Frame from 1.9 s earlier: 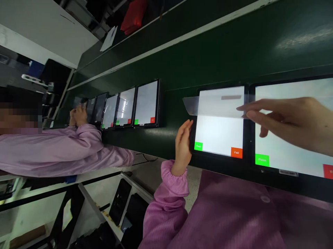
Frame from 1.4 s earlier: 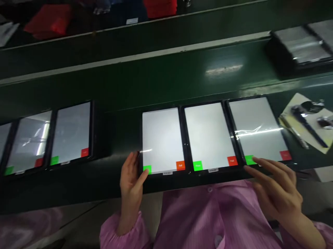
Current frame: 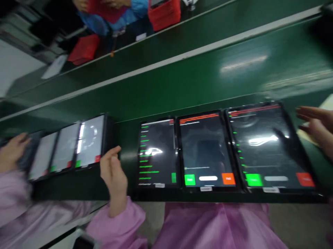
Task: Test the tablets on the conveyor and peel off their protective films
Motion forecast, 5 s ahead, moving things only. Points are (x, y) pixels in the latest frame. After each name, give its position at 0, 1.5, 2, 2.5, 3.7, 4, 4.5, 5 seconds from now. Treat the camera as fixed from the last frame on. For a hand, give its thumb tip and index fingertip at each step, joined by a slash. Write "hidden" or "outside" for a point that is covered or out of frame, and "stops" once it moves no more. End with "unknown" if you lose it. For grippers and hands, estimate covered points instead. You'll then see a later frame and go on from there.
tray of three black tablets: (204, 150) (204, 150) (206, 156) (206, 160) stops
left hand: (112, 156)/(115, 152) (133, 123)/(143, 125) (132, 124)/(144, 126) (163, 197)/(171, 189) (132, 154)/(136, 146) (162, 134)/(162, 132) (142, 140)/(145, 137) (136, 141)/(146, 135)

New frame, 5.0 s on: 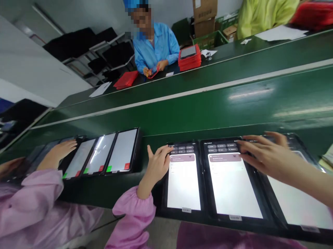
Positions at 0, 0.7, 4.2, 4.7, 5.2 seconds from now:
tray of three black tablets: (100, 154) (100, 154) hidden (219, 166) (219, 166)
left hand: (165, 154)/(173, 150) (175, 158)/(184, 151) unknown
right hand: (243, 154)/(238, 152) (210, 157)/(210, 156) unknown

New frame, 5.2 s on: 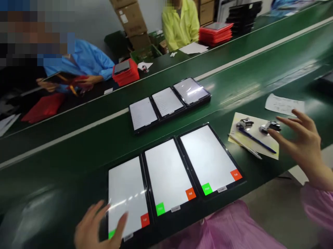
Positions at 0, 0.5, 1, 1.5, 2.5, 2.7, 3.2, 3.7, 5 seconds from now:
clear protective film: (210, 158) (210, 156) (224, 183) (212, 188) (194, 120) (193, 121) (192, 116) (191, 113) (203, 157)
clear protective film: (168, 176) (168, 176) (168, 176) (168, 176) (168, 176) (168, 176) (168, 176) (168, 176) (161, 219)
left hand: (130, 210)/(124, 204) (213, 194)/(205, 194) (223, 219)/(227, 219) (173, 202)/(188, 201) (164, 139)/(164, 143) (167, 138)/(168, 139) (170, 139)/(169, 140) (179, 160)/(195, 153) outside
right hand: (262, 130)/(266, 118) (200, 121)/(203, 123) unknown

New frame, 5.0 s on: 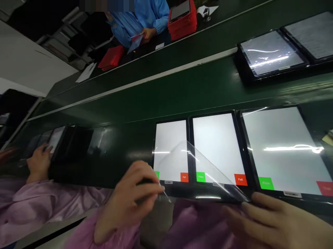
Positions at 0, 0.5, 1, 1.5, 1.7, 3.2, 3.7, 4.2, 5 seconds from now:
clear protective film: (198, 183) (210, 150) (221, 97) (224, 98) (223, 102) (214, 149) stops
clear protective film: (171, 149) (171, 149) (171, 149) (171, 149) (171, 149) (160, 115) (154, 112) (144, 113) (170, 184)
left hand: (152, 184)/(163, 193) (184, 118)/(188, 118) (185, 119)/(192, 114) (186, 149)/(197, 143) (186, 163)/(200, 159) (139, 103)/(135, 107) (133, 102)/(130, 107) (119, 108)/(119, 111) (174, 196)/(140, 171)
right hand: (254, 231)/(230, 220) (222, 135)/(218, 142) (239, 88)/(247, 84) (244, 98)/(254, 95) (243, 100)/(251, 98) unknown

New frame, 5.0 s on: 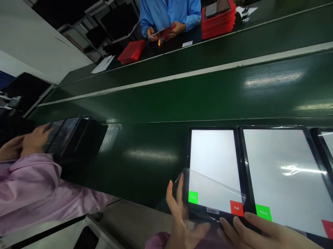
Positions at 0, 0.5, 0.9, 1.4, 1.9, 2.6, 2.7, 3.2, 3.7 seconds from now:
clear protective film: (208, 207) (220, 230) (227, 245) (214, 229) (214, 218) (214, 151) (216, 164) (217, 213) hidden
left hand: (211, 223)/(167, 183) (203, 211)/(174, 176) (187, 199)/(179, 171) (214, 128)/(203, 128) (219, 130)/(211, 127) (176, 159)/(180, 156) (181, 165)/(182, 160) (205, 146)/(190, 129) (175, 162)/(176, 159)

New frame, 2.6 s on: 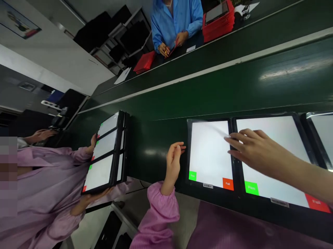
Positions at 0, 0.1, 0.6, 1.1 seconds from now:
clear protective film: (209, 138) (210, 149) (211, 189) hidden
left hand: (178, 146)/(183, 145) (182, 151)/(184, 148) (204, 137)/(191, 123) (178, 148)/(180, 149)
right hand: (234, 149)/(226, 147) (231, 148)/(226, 145) (252, 217)/(227, 208) unknown

